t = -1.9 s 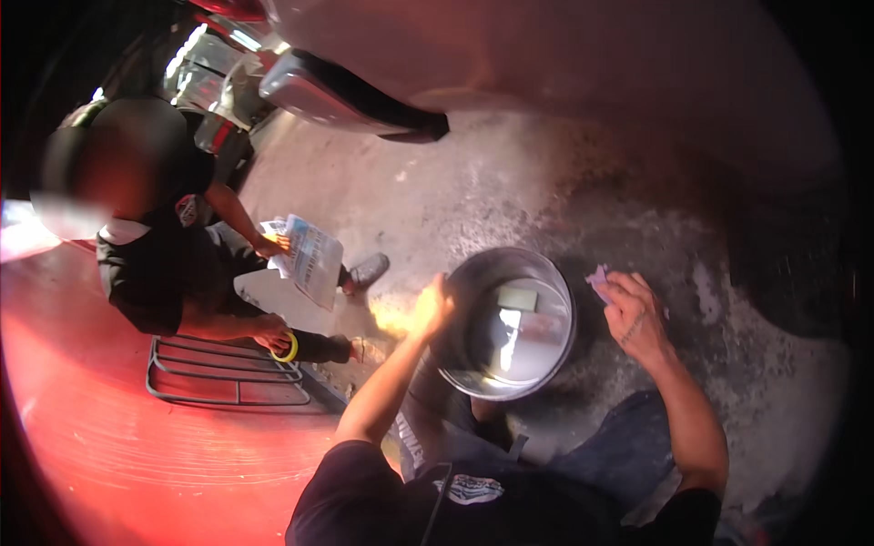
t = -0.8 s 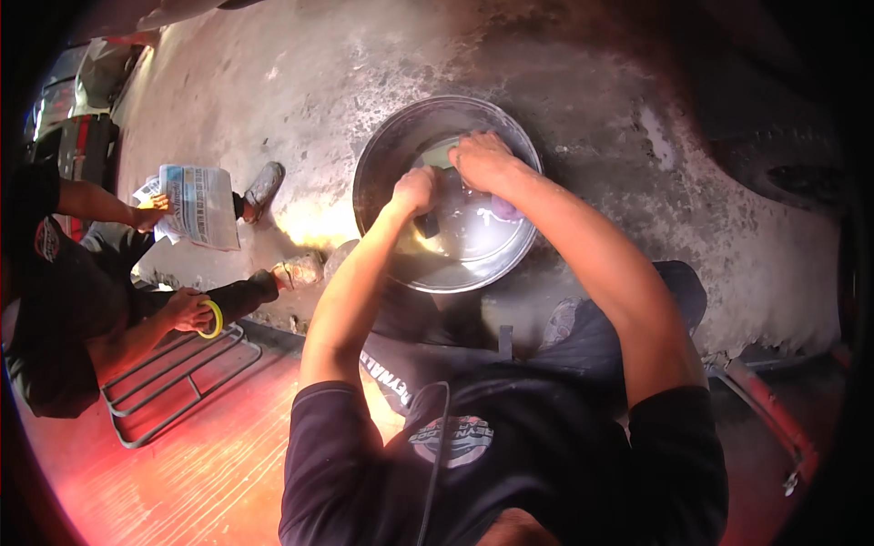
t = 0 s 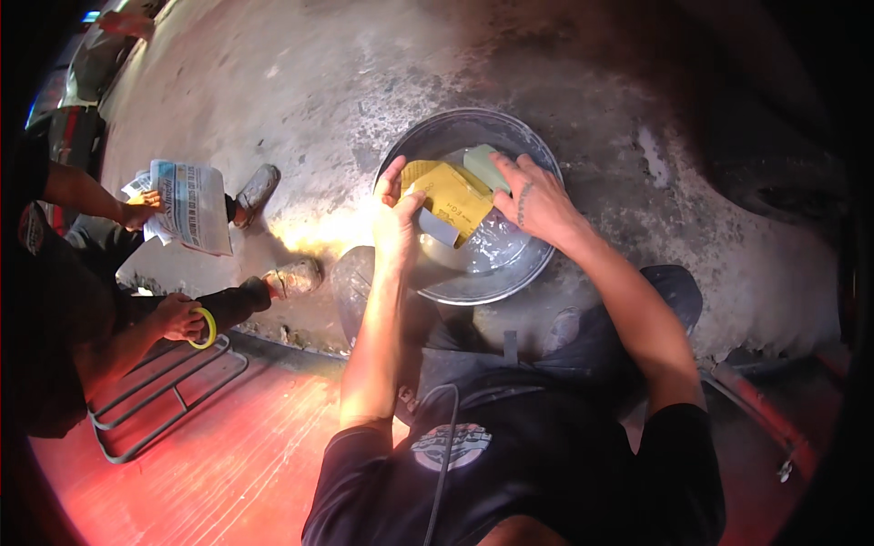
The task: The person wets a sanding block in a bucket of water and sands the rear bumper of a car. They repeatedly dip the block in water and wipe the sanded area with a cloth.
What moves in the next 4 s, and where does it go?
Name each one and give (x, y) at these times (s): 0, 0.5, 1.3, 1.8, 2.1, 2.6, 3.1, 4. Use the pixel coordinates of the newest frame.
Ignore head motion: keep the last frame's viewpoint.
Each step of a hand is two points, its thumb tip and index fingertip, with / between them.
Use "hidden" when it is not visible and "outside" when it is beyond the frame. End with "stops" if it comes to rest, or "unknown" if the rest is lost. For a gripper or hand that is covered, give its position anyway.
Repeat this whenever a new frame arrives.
yellow-backed sandpaper sheet: (445, 199) (464, 203) (476, 184) (475, 200) (485, 195) (494, 212) (489, 208) (395, 208)
gray-green sanding block: (485, 165) (485, 174) hidden hidden hidden (489, 154) (476, 151) (460, 147)
left hand: (420, 196)/(405, 159) (432, 188)/(432, 168) (439, 191)/(426, 152) (446, 194)/(441, 157) (430, 185)/(442, 148) (449, 182)/(463, 156) (458, 192)/(427, 131) (370, 201)/(367, 190)
right hand: (504, 196)/(500, 158) (471, 182)/(475, 168) (513, 176)/(512, 142) (491, 172)/(495, 162) (508, 174)/(502, 160) (493, 176)/(489, 166) (489, 160)/(488, 158) (467, 154)/(455, 141)

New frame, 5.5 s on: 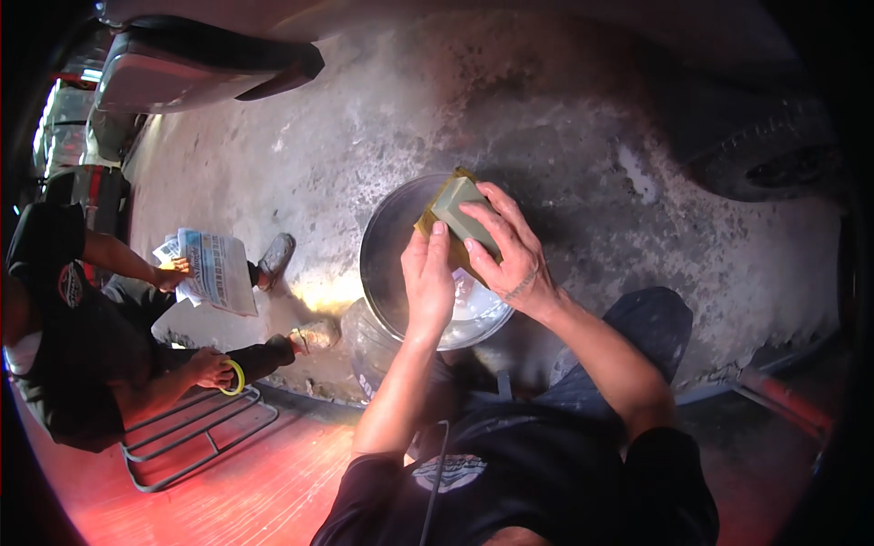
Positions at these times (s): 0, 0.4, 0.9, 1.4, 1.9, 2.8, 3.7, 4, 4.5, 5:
round metal basin: (437, 263) (437, 263) (437, 263) (435, 253) (488, 256) (501, 266) stops
yellow-backed sandpaper sheet: (440, 222) (439, 231) (467, 213) hidden hidden hidden hidden hidden hidden hidden
left hand: (438, 223)/(450, 207) (443, 239)/(444, 215) (463, 229)/(443, 201) (516, 282)/(507, 262) (557, 316)/(556, 294) (463, 224)/(457, 182) (444, 223)/(455, 188) (446, 222)/(455, 190) (455, 216)/(464, 184) (447, 223)/(454, 191)
right hand: (474, 243)/(467, 205) (468, 238)/(463, 193) (474, 244)/(473, 192) (517, 207)/(516, 167) (511, 254)/(505, 240) unknown

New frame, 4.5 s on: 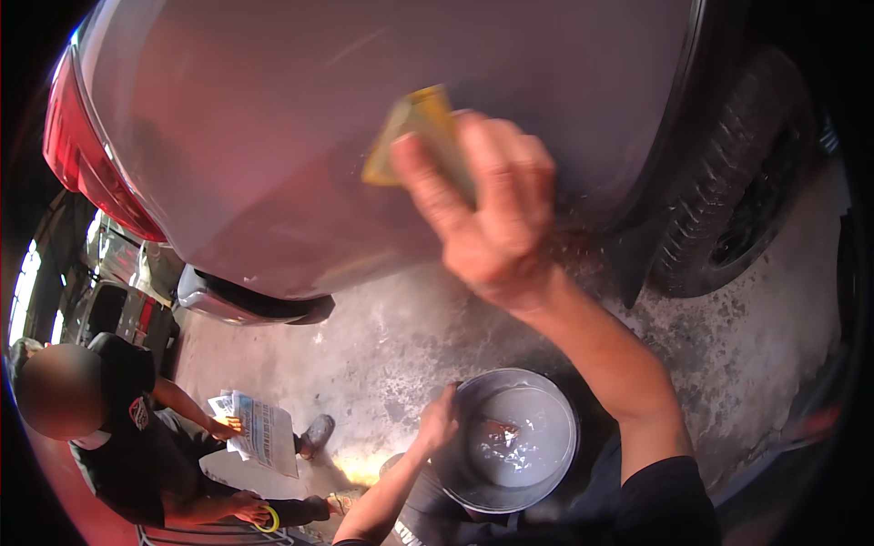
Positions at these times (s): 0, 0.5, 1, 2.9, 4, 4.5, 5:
yellow-backed sandpaper sheet: (385, 154) (450, 156) (338, 141) (361, 124) (433, 161) (361, 178) (425, 168)
gray-green sanding block: (427, 147) (497, 145) (360, 176) (377, 163) (477, 147) (383, 162) (472, 141)
right hand: (429, 180)/(401, 141) (467, 176)/(449, 136) (364, 208)/(336, 172) (388, 193)/(348, 159) (480, 177)/(452, 137) (398, 197)/(364, 168) (481, 176)/(444, 134)

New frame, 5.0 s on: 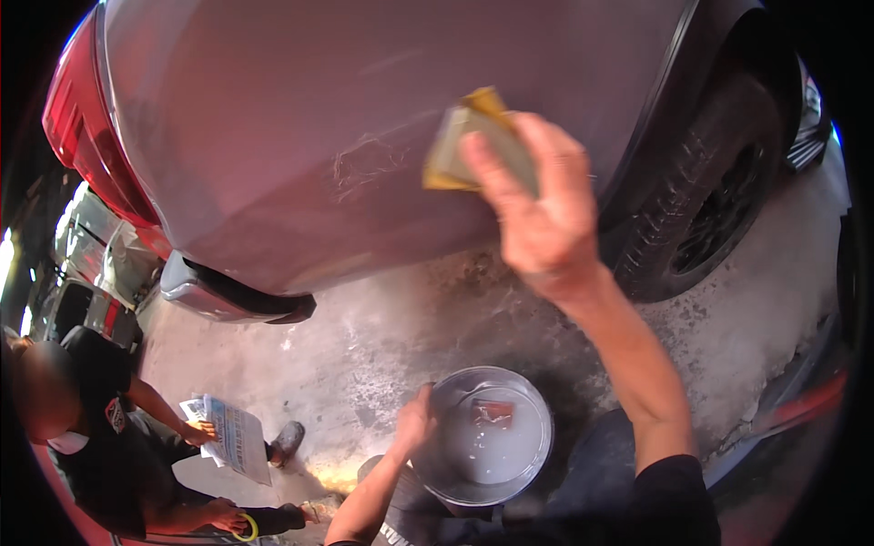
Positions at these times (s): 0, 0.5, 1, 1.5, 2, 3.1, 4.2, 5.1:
yellow-backed sandpaper sheet: (444, 167) (436, 146) (423, 136) (466, 295) (540, 126) (428, 118) (420, 136) (334, 176)
gray-green sanding block: (486, 147) (478, 126) (463, 122) (475, 323) (522, 167) (458, 115) (459, 115) (363, 144)
left hand: (429, 413)/(429, 384) (427, 417)/(428, 390) (434, 413)/(435, 386) (464, 346)/(449, 306) (465, 353)/(443, 309) (433, 389)/(432, 396) stops
right hand: (489, 178)/(468, 139) (495, 158)/(462, 111) (482, 157)/(449, 109) (489, 353)/(473, 302) (505, 190)/(527, 134) (440, 141)/(449, 85) (449, 149)/(441, 101) (362, 185)/(339, 144)

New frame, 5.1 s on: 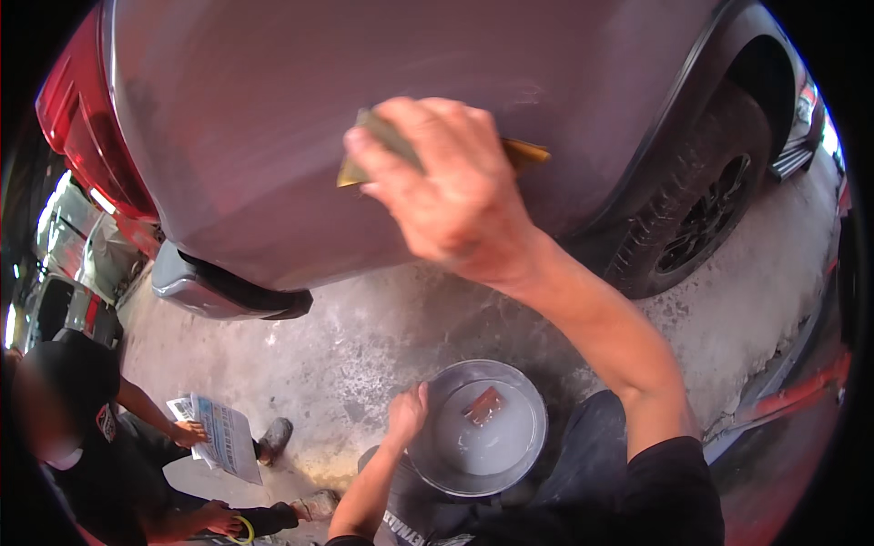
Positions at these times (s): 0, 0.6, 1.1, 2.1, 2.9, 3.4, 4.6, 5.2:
yellow-backed sandpaper sheet: (354, 172) (490, 401) (559, 338) (452, 412) (443, 384) hidden (573, 248) (555, 327)
gray-green sanding block: (385, 142) (502, 403) (475, 400) (413, 392) (442, 389) hidden (554, 242) (546, 312)
left hand: (422, 386)/(420, 391) (428, 209)/(368, 129) (529, 260)/(527, 223) (435, 408)/(417, 403) (466, 388)/(440, 382) (483, 456)/(470, 459) (574, 244)/(534, 236) (555, 338)/(494, 295)
right hand: (379, 182)/(363, 141) (485, 374)/(489, 359) (563, 304)/(545, 288) (464, 418)/(437, 389) (589, 253)/(575, 235) (674, 183)/(678, 152) (613, 264)/(603, 221) (574, 333)/(537, 283)

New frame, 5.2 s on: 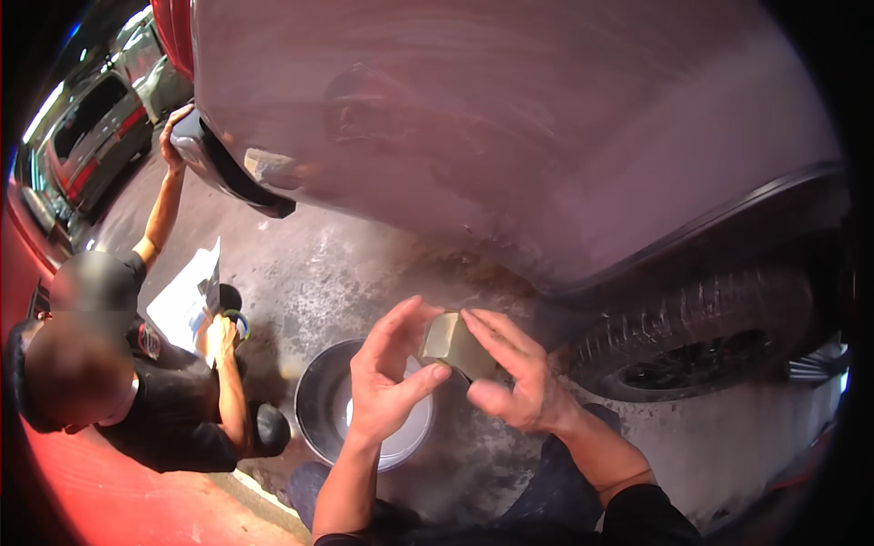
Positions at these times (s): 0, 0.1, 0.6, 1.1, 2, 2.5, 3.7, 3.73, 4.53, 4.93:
yellow-backed sandpaper sheet: (457, 364) (459, 361) (556, 221) (518, 145) (451, 129) (416, 115) (479, 131) (451, 116) (373, 118) (408, 123)
gray-green sanding block: (459, 345) (464, 344) (587, 220) (554, 148) (489, 121) (449, 108) (512, 131) (485, 111) (407, 108) (439, 107)
left hand: (451, 374)/(422, 298) (456, 370)/(428, 291) (418, 130)/(340, 68) (376, 352)/(366, 333) (356, 347)/(351, 341) (366, 346)/(360, 344) (357, 345)/(352, 343) stops
right hand: (472, 383)/(468, 314) (460, 379)/(471, 304) (567, 239)/(595, 188) (544, 171)/(549, 116) (504, 155)/(485, 83) (463, 145)/(443, 80) (489, 156)/(472, 86) (471, 148)/(450, 78) (455, 146)/(425, 79) (446, 144)/(417, 80)

